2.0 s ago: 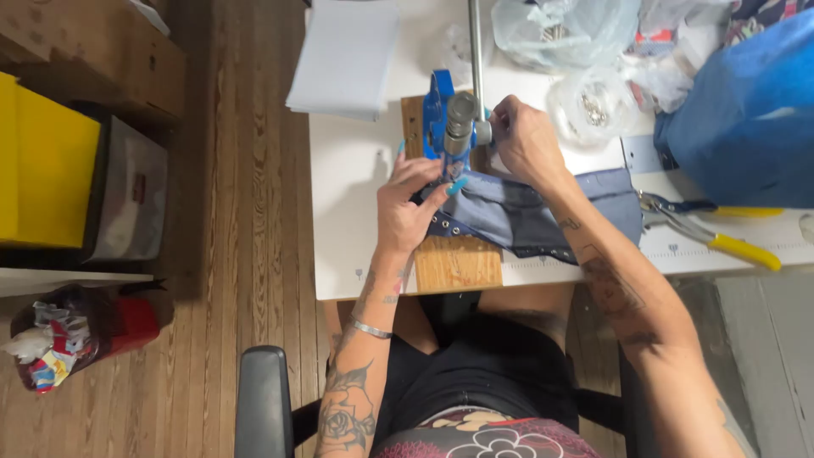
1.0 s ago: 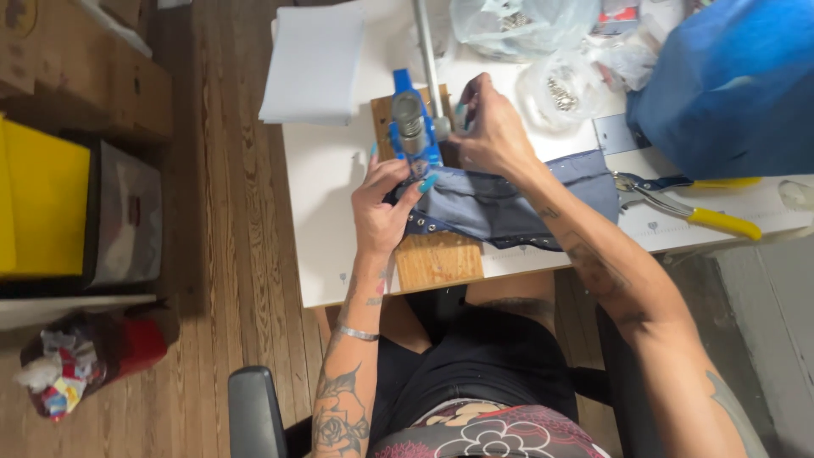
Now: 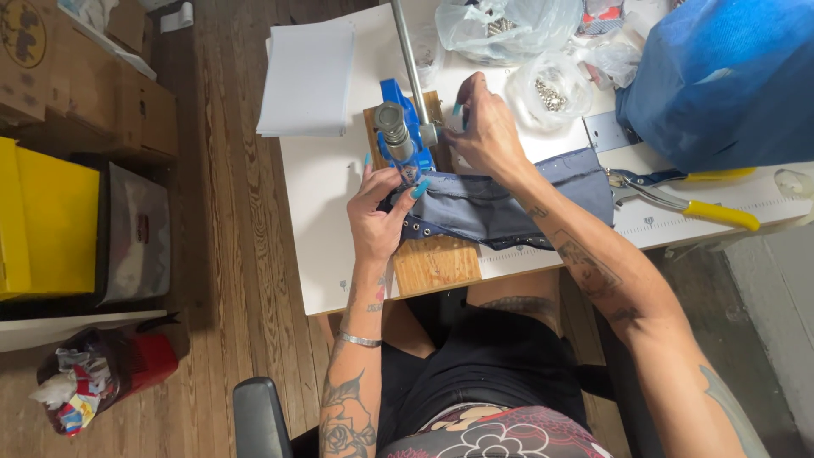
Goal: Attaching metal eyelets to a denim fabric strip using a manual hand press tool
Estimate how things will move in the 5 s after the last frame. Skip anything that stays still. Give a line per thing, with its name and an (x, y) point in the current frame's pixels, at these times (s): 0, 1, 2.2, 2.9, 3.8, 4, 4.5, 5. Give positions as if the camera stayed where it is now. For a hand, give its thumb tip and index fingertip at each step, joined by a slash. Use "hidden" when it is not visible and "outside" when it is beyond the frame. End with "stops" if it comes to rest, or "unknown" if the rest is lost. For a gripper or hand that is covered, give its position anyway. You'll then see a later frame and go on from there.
denim fabric strip: (504, 207) (488, 213) (490, 217) (491, 219) (499, 214) stops
right hand: (440, 134)/(464, 103) (451, 116)/(451, 115) (405, 193)/(407, 190) (410, 191)/(415, 185) (405, 192)/(408, 183) (409, 190)/(417, 178) (400, 193)/(413, 184) (394, 196)/(407, 183)

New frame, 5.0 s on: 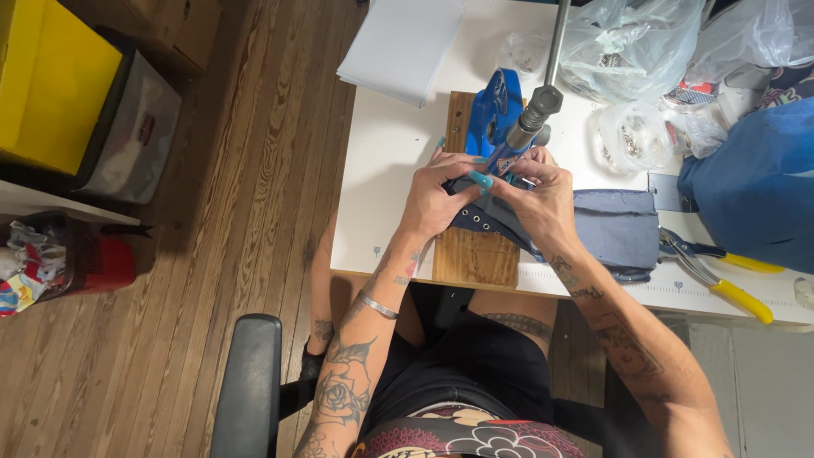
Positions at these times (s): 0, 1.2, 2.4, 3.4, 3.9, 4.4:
denim fabric strip: (575, 226) (572, 227) (567, 219) (545, 223) stops
metal lever of the hand press: (557, 43) (557, 43) (557, 43) (557, 43) (573, 83) (592, 130)
right hand: (477, 179)/(493, 172) (493, 179)/(491, 172) (493, 177)/(493, 174) outside unknown

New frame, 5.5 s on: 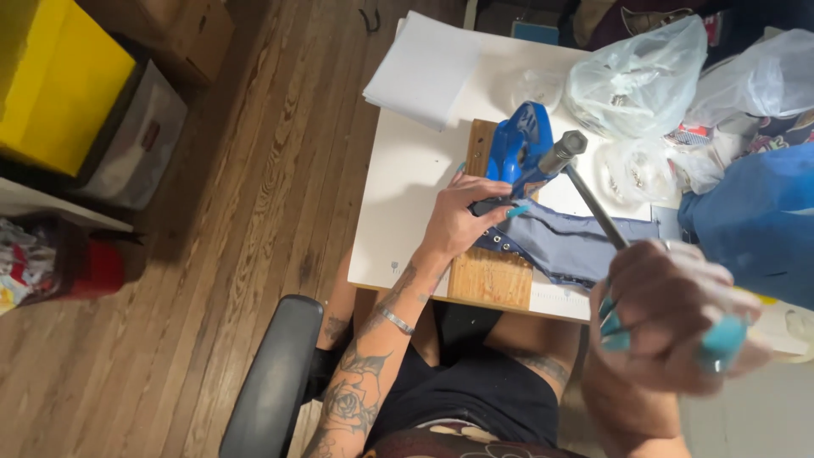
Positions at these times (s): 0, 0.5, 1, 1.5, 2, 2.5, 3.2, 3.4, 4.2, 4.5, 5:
denim fabric strip: (560, 242) (572, 256) (564, 249) (564, 258) (570, 266) (583, 268) (573, 275) (574, 274) (568, 272) (564, 271) (561, 273)
metal lever of the hand press: (600, 214) (597, 143) (595, 94) stops
left hand: (511, 214)/(510, 195) (512, 220)/(511, 197) (499, 203)/(495, 187) (491, 214)/(487, 208) (504, 248)/(493, 250) (504, 243)/(495, 239) (501, 249)/(488, 248) (500, 248)/(488, 246) (503, 243)/(483, 252) stops

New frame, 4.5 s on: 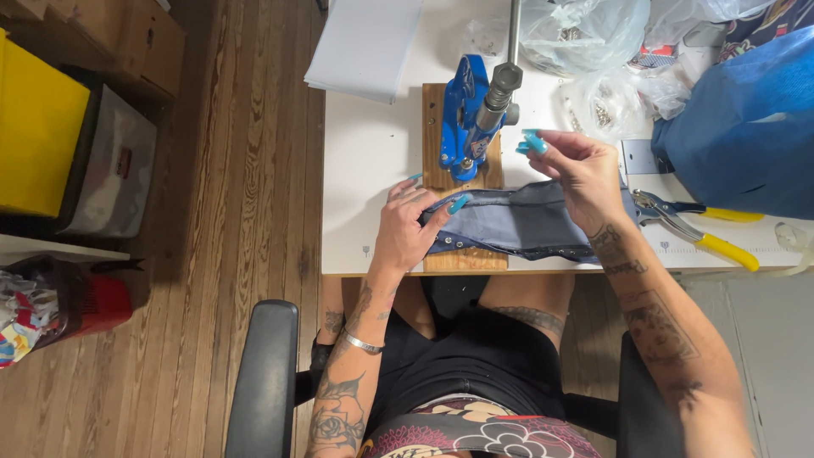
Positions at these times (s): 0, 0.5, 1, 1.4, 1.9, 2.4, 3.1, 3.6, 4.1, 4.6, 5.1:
denim fabric strip: (524, 223) (522, 225) (522, 226) (519, 226) (514, 227) (510, 219) (511, 210) (518, 218) (537, 212) (538, 200) (533, 201)
left hand: (456, 206)/(439, 217) (455, 207)/(441, 216) (448, 202)/(439, 214) (441, 196)/(444, 200) (464, 209)/(461, 201) (461, 222)/(457, 198) (447, 161)/(446, 172) (455, 168)/(445, 170) (474, 176)/(476, 161) (476, 167)/(472, 156) (477, 168)/(472, 155)
right hand: (533, 143)/(539, 131) (483, 167)/(486, 158) (464, 164)/(479, 169) (499, 180)/(501, 161) (490, 198)/(491, 194) (484, 189)/(486, 196) (484, 149)/(487, 167) (482, 157)/(483, 167) (482, 163)/(481, 171) (524, 111)/(524, 118) (515, 120)/(511, 117)

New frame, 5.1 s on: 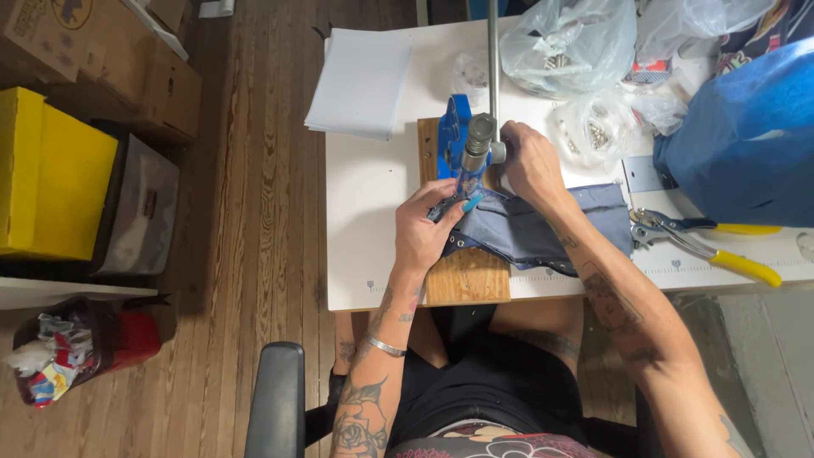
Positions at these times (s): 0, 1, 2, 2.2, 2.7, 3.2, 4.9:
denim fabric strip: (528, 229) (518, 244) (532, 239) (531, 237) (517, 246) (532, 238) (517, 239)
right hand: (510, 144)/(506, 142) (459, 199)/(463, 195) (461, 197)/(469, 196) (464, 196)/(472, 194) (465, 200)/(467, 199) (461, 197)/(471, 195) (474, 197)/(470, 192)

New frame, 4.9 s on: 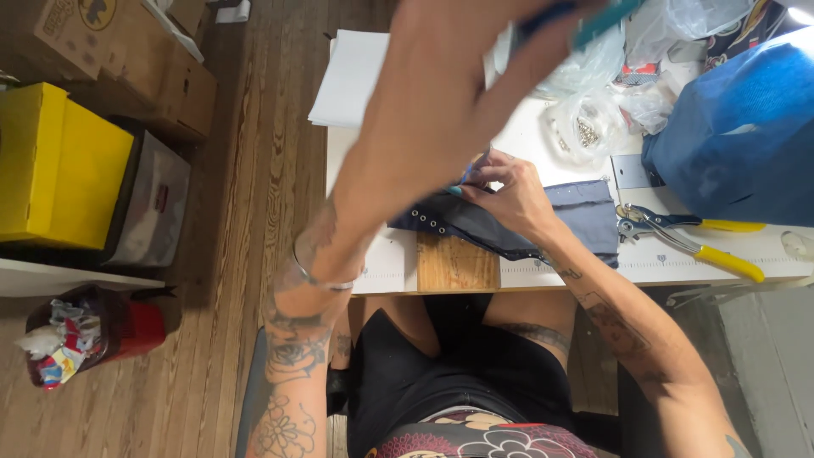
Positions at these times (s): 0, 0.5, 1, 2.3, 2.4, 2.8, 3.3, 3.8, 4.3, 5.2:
denim fabric strip: (506, 229) (445, 208) (584, 223) (532, 217) (527, 218) (515, 223) (511, 240) (492, 238) (496, 260) (516, 250)
metal lever of the hand press: hidden (485, 159) (486, 148) (486, 55) stops

